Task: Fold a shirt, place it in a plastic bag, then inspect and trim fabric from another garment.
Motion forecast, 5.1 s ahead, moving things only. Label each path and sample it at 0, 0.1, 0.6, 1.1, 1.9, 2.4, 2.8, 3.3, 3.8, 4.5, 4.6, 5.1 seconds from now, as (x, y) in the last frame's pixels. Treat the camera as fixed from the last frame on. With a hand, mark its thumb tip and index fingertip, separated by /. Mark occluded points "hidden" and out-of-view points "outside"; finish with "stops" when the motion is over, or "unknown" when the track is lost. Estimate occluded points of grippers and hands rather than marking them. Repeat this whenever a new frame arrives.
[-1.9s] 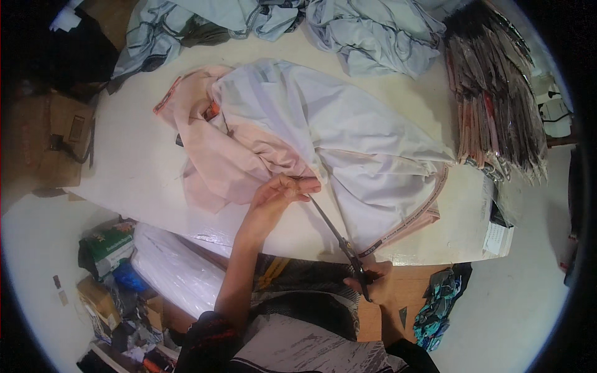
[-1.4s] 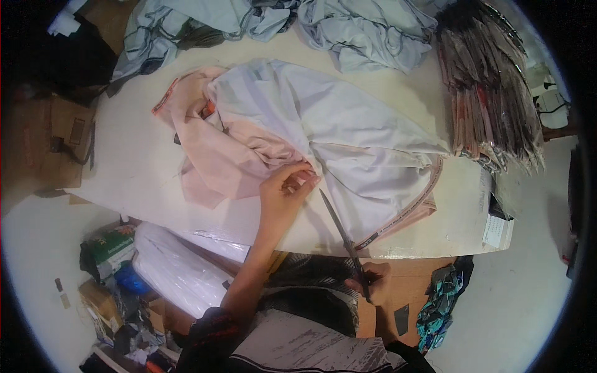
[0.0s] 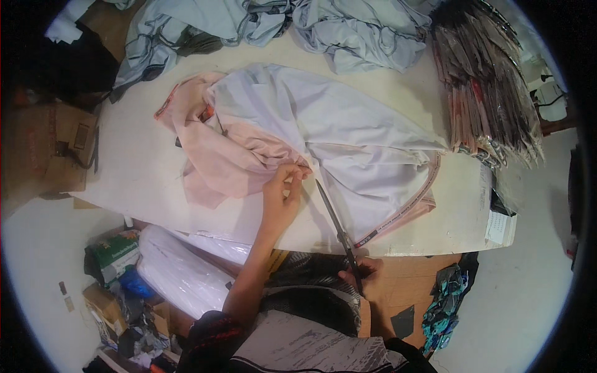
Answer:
left hand: (300, 173)/(303, 173) (299, 173)/(303, 173) (301, 177)/(302, 179) (307, 171)/(308, 168) (305, 174)/(307, 170) (304, 176)/(305, 168) (301, 180)/(303, 171) (301, 177)/(305, 169) (303, 175)/(306, 168) (306, 161)/(302, 158) (308, 159)/(306, 158) (310, 152)/(308, 161)

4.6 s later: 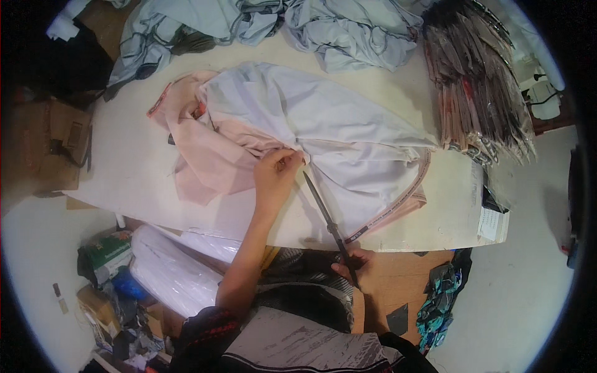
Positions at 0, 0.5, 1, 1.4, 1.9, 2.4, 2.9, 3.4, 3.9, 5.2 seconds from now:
large black scissors: (332, 228) (334, 229) (333, 227) (333, 227) (334, 226) (336, 223) (338, 222) (338, 222) (339, 233) (341, 195)
left hand: (300, 157)/(297, 155) (301, 149)/(300, 158) (287, 152)/(287, 161) (283, 155)/(281, 166) (280, 156)/(284, 162) (282, 156)/(287, 163) (283, 158)/(280, 168) (285, 161)/(283, 167) (284, 163)/(280, 170) (204, 115)/(201, 116)
right hand: (332, 268)/(344, 268) (333, 267)/(345, 268) (335, 267)/(346, 264) (336, 268)/(349, 264) (341, 267)/(351, 262) (343, 265)/(354, 260) (345, 263)/(355, 259) (345, 261)/(358, 260) (346, 270)/(357, 267) (334, 240)/(338, 239)

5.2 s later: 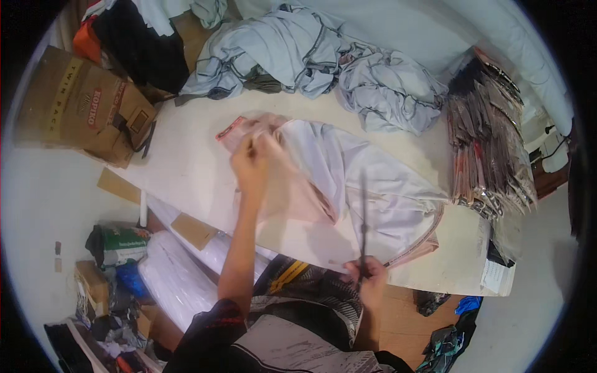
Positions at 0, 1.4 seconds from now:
pink and white shirt: (322, 177) (345, 189)
large black scissors: (364, 229) (387, 246)
left hand: (271, 142)/(267, 143) (288, 153)/(291, 149)
right hand: (352, 266)/(355, 267) (366, 279)/(372, 281)

